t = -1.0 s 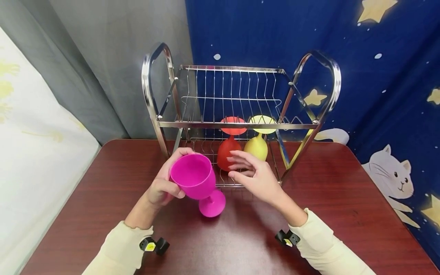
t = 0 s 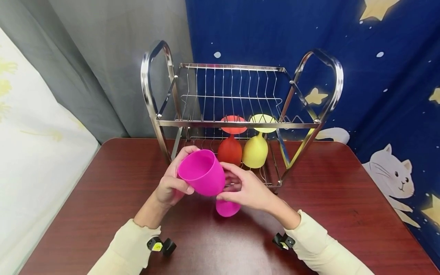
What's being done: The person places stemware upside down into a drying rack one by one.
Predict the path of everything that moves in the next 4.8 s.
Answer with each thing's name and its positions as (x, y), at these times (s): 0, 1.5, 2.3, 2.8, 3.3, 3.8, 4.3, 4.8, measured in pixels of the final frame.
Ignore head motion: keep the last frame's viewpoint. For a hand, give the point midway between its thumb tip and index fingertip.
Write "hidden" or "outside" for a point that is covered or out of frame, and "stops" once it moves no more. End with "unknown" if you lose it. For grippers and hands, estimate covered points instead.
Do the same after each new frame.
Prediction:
pink plastic goblet: (208, 180) (215, 179) (218, 187) (220, 191) (221, 193) stops
left hand: (191, 172) (193, 165) (211, 184) (215, 191) (216, 193) (213, 195) stops
right hand: (212, 182) (218, 180) (217, 186) (217, 190) (217, 193) (217, 193) (216, 195) (218, 189)

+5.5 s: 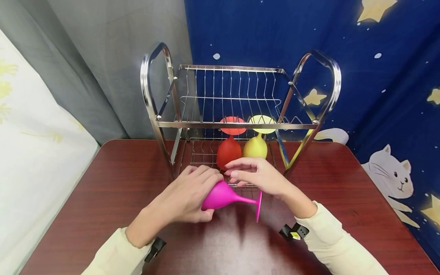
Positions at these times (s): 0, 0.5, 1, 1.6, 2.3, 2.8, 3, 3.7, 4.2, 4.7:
pink plastic goblet: (222, 196) (220, 190) (217, 178) (211, 169) (206, 166) (205, 164) (204, 163) (206, 160) (205, 158) (204, 153)
left hand: (214, 195) (212, 189) (207, 180) (203, 176) (200, 171) (199, 169) (198, 167) (201, 164) (199, 162) (199, 157)
right hand: (224, 172) (238, 153) (264, 145) (286, 143) (306, 141) (301, 141) stops

